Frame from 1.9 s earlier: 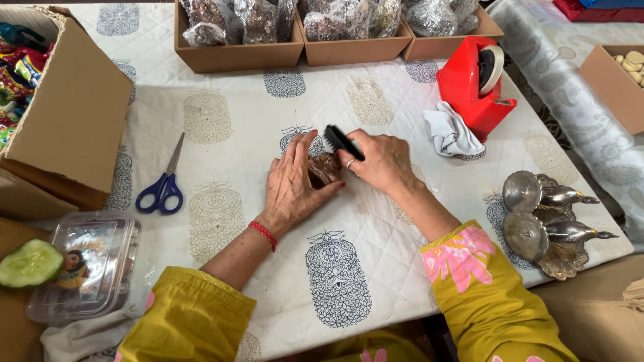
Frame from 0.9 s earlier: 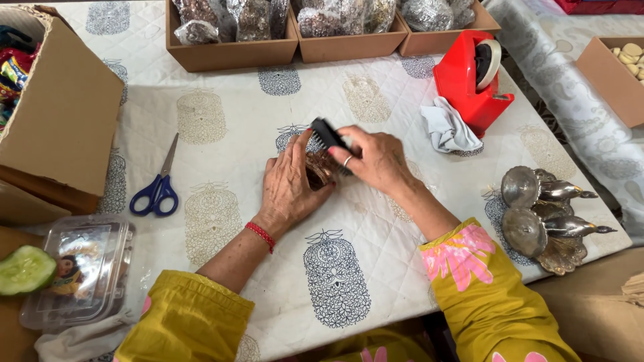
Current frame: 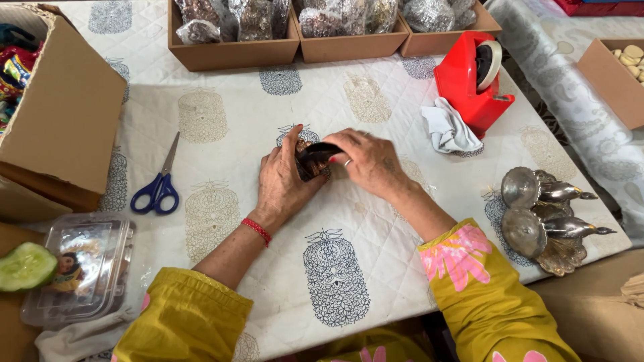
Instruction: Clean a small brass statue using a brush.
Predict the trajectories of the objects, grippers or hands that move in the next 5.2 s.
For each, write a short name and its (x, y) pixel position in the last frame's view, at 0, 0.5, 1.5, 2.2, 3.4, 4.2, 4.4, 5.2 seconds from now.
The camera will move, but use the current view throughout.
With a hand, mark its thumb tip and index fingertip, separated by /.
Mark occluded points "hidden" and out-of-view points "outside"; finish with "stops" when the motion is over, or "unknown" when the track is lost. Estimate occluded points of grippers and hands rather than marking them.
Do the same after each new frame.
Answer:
small copper-colored brass statue: (312, 164) (313, 164) (314, 165) (325, 162) (324, 162) (315, 157) (317, 161) (312, 159)
black cleaning brush: (323, 151) (327, 152) (328, 150) (336, 143) (330, 152) (318, 162) (332, 152) (336, 143)
right hand: (336, 156)/(326, 139) (338, 159)/(332, 139) (344, 158)/(336, 139) (351, 148)/(336, 130) (349, 152)/(332, 139) (337, 160)/(318, 148) (349, 153)/(334, 138) (336, 152)/(341, 136)

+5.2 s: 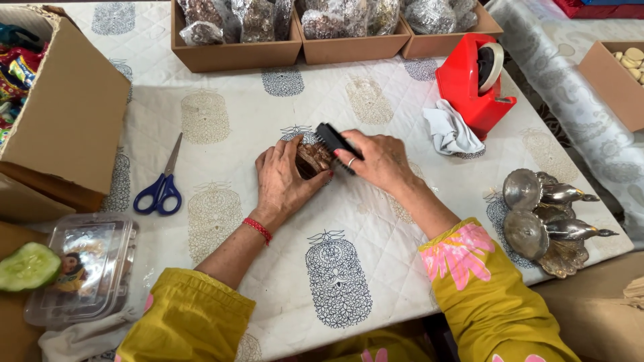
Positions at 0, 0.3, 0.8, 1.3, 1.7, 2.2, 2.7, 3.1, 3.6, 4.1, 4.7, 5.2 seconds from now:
small copper-colored brass statue: (314, 159) (313, 159) (319, 156) (323, 157) (322, 156) (324, 152) (332, 162) (329, 156) stops
black cleaning brush: (338, 144) (333, 144) (383, 111) stops
left hand: (330, 177)/(297, 135) (330, 176)/(297, 135) (329, 179)/(300, 129) (326, 181)/(308, 130) (314, 180)/(319, 133) (315, 179)/(312, 131) (328, 181)/(327, 154) (312, 167)/(310, 134) (316, 169)/(307, 129) (313, 164)/(301, 124) (387, 276)/(413, 239) (397, 281)/(400, 224)
right hand: (338, 153)/(343, 137) (334, 157)/(340, 139) (377, 124)/(398, 99) (346, 159)/(338, 126) (356, 163)/(335, 136) (345, 142)/(343, 127) (325, 163)/(336, 134) (330, 177)/(330, 142) (332, 168)/(338, 135) (370, 128)/(380, 106) (367, 140)/(370, 122) (366, 139)/(369, 122)

